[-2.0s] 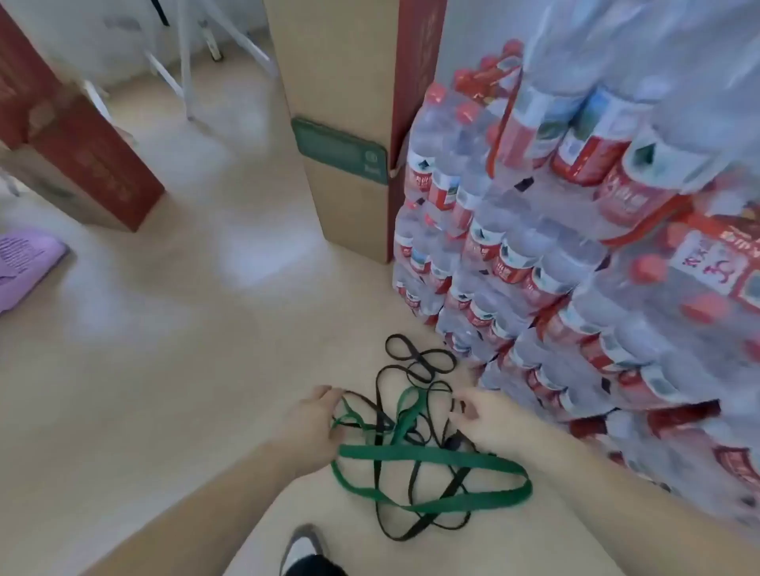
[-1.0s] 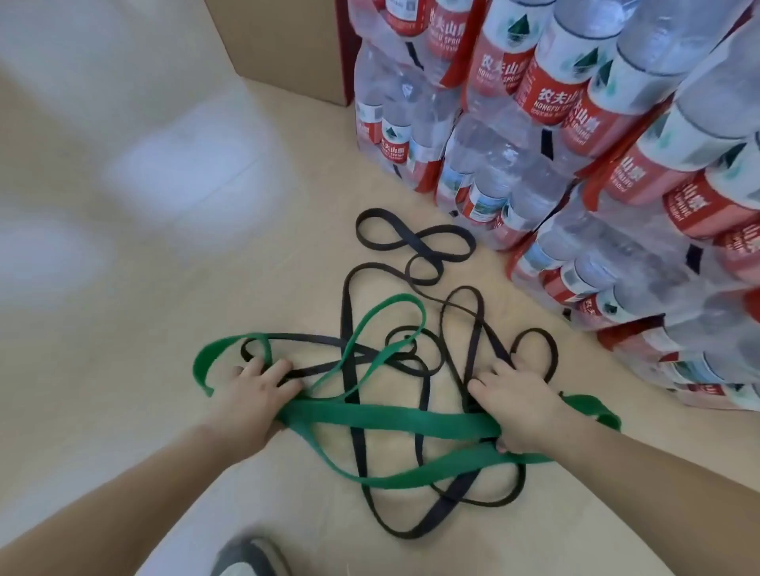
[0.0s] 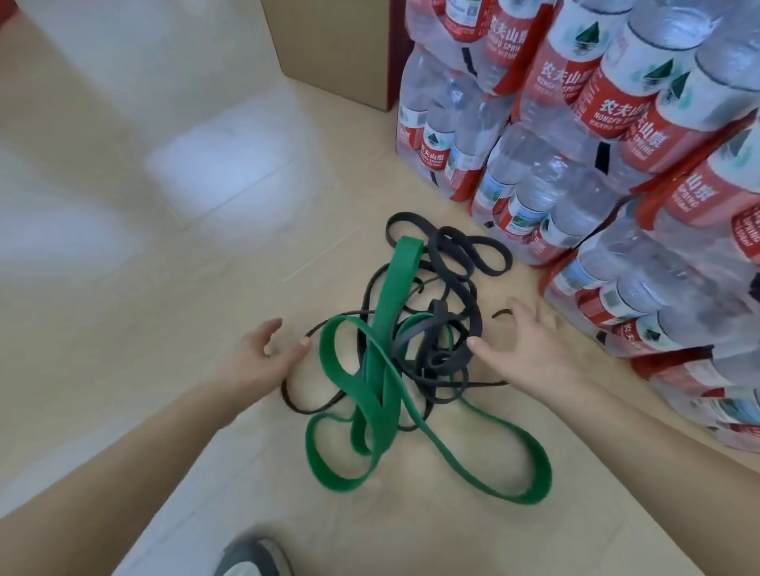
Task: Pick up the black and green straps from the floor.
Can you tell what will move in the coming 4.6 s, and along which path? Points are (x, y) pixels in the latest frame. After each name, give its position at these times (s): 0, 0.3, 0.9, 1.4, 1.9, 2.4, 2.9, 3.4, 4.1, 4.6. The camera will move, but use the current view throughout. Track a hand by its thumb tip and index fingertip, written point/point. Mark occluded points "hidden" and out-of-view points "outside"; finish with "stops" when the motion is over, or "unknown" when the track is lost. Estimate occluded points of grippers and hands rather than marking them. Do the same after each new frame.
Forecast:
green strap: (382, 392) (383, 387) (410, 409) (414, 409) (423, 413) (496, 346) hidden hidden hidden hidden
black strap: (437, 327) (443, 325) (440, 323) (439, 329) (440, 319) (510, 227) hidden hidden hidden hidden
left hand: (309, 339)/(282, 323) (360, 330)/(329, 317) (377, 388)/(399, 383) (402, 362)/(426, 368) (423, 381)/(411, 351) (524, 370)/(478, 296) unknown
right hand: (466, 338)/(508, 301) (470, 327)/(508, 342) (411, 369)/(434, 336) (425, 368)/(413, 337) (420, 364)/(426, 341) (518, 344)/(510, 290) unknown

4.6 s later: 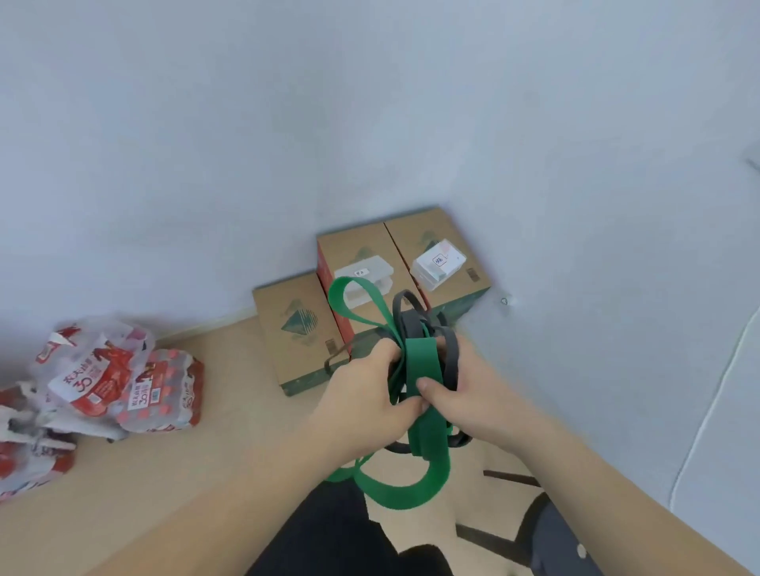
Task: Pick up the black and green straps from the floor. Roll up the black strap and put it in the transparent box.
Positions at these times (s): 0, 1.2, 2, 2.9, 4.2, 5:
green strap: (423, 398) (416, 407) (421, 436) (415, 416) stops
black strap: (427, 327) (394, 380) (419, 407) (402, 378) (404, 371) (394, 356)
left hand: (427, 397)/(408, 366) (425, 405)/(410, 404) (420, 434)/(423, 439) (399, 385)/(399, 386) (407, 365)/(405, 366) (402, 377)/(392, 358)
right hand: (418, 380)/(419, 345) (418, 404)/(410, 392) (430, 405)/(429, 415) (404, 374)/(401, 372) (406, 375)/(395, 362) (401, 360)/(394, 358)

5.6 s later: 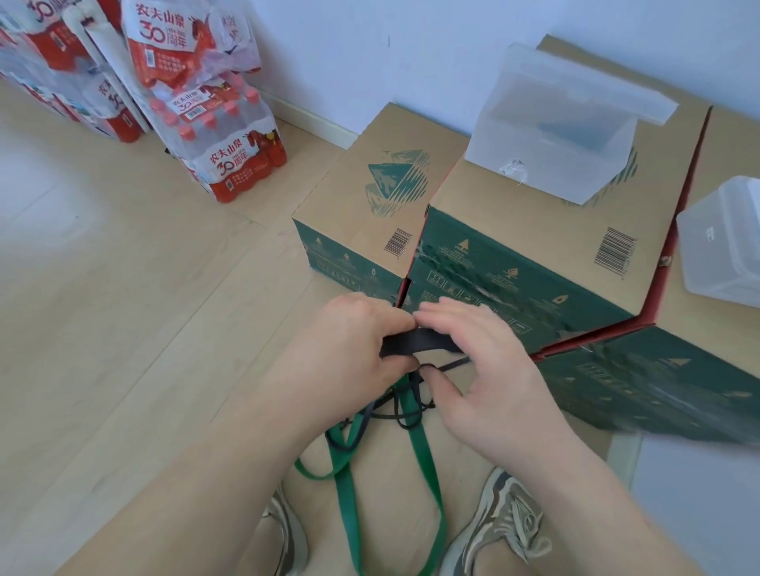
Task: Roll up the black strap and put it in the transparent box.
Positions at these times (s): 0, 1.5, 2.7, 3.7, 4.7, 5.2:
black strap: (418, 342) (450, 351) (522, 349) (473, 379) (508, 349) (458, 412)
left hand: (418, 355)/(418, 344) (441, 361)/(444, 349) (432, 380)/(434, 362) (490, 393)/(496, 361) (408, 381)/(412, 376) (460, 414)/(465, 375)
right hand: (433, 370)/(415, 317) (453, 369)/(450, 334) (569, 361)/(573, 338) (485, 398)/(497, 373) (568, 367)/(580, 359) (454, 437)/(451, 382)

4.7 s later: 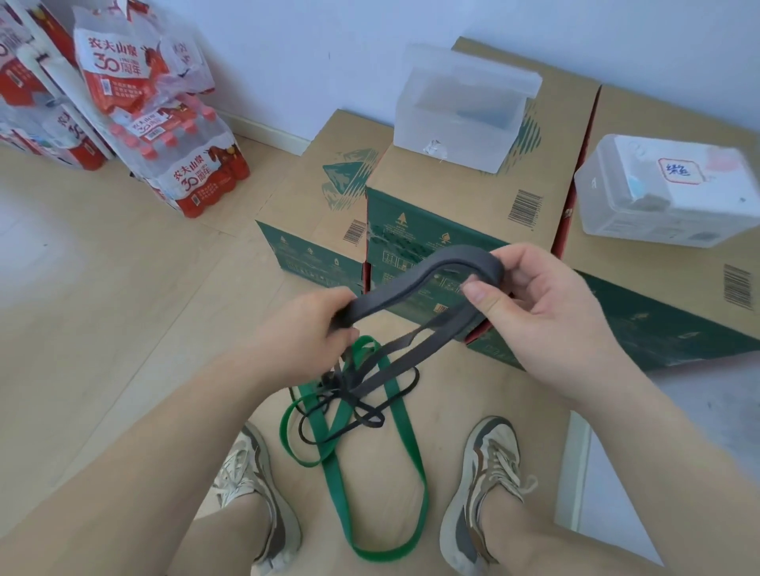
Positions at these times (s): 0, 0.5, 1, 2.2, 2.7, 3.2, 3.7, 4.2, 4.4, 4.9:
black strap: (427, 285) (370, 316) (378, 301) (407, 357) (390, 340) (421, 337) (404, 324) (387, 307) (378, 308) (401, 299)
left hand: (357, 330)/(358, 323) (369, 314)/(369, 283) (371, 378)/(374, 351) (342, 339)/(355, 330) (378, 354)/(387, 316) (381, 376)/(386, 350) (375, 342)/(378, 333) (322, 251)/(337, 248) (336, 272)/(346, 270) (346, 297)/(325, 310)
right hand: (468, 287)/(474, 277) (372, 339)/(363, 295) (397, 265)/(409, 269) (447, 336)/(440, 354) (383, 349)/(388, 351) (468, 333)/(481, 348) (419, 340)/(450, 355) (451, 340)/(463, 363) (444, 321)/(466, 346) (441, 289)/(439, 305)

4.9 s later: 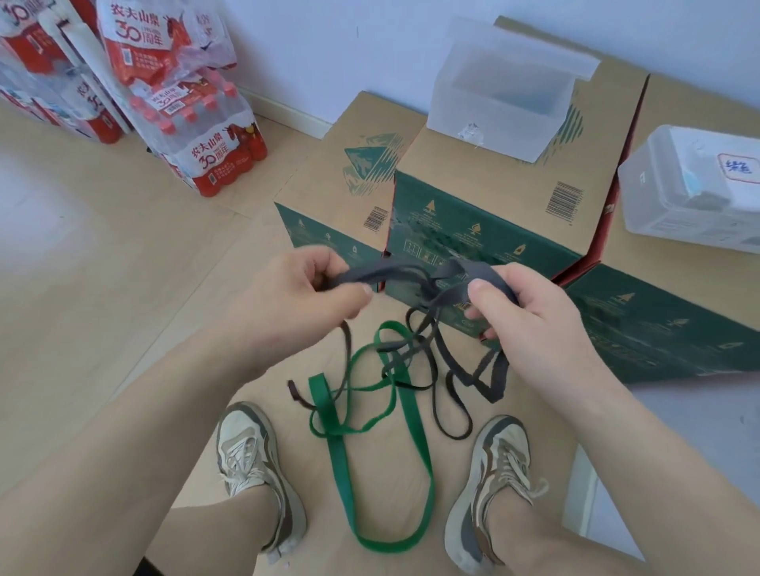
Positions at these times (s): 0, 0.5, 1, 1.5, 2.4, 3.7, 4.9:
black strap: (433, 291) (429, 304) (421, 308) (377, 310) (431, 307) (448, 336) (451, 322)
left hand: (376, 285)/(352, 298) (396, 325)/(374, 314) (388, 319)/(355, 332) (290, 256)/(265, 275) (395, 340)/(398, 321) (381, 403)/(396, 333) (386, 339)/(411, 320)
right hand: (477, 282)/(472, 299) (459, 306)/(464, 322) (451, 310)/(492, 334) (460, 326)/(475, 349) (458, 305)/(464, 321) (489, 332)/(498, 352) (504, 293)/(492, 303)

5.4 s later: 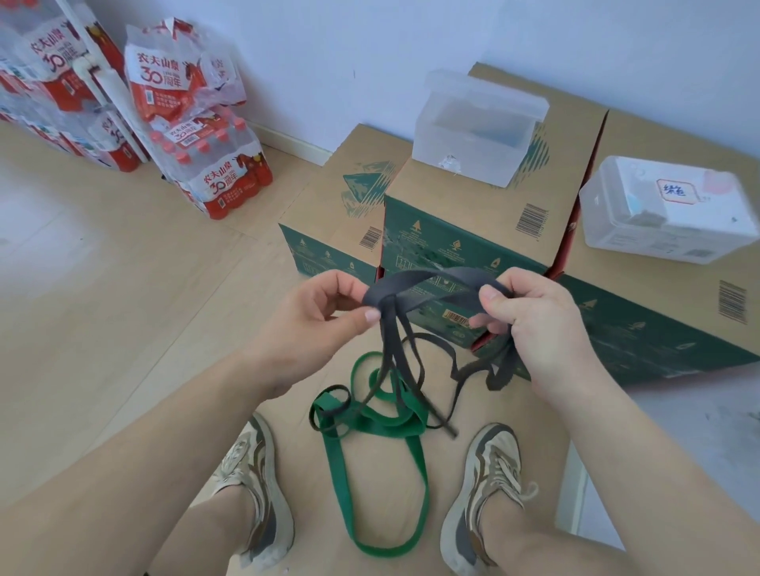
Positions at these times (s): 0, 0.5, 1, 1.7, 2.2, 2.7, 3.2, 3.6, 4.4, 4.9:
black strap: (422, 303) (399, 307) (392, 314) (390, 338) (396, 339) (408, 347) (395, 344) (413, 351) hidden hidden
left hand: (372, 316)/(369, 308) (358, 306)/(360, 300) (352, 294)/(332, 294) (373, 302)/(372, 306) (345, 348)/(391, 328) (362, 349)/(392, 339) (332, 317)/(347, 314) (361, 356)/(413, 339) unknown
right hand: (484, 288)/(478, 305) (464, 293)/(465, 319) (445, 304)/(457, 328) (426, 373)/(426, 365) (401, 368)/(409, 343) (438, 375)/(430, 345) (432, 351)/(425, 341) (437, 352)/(421, 338) unknown

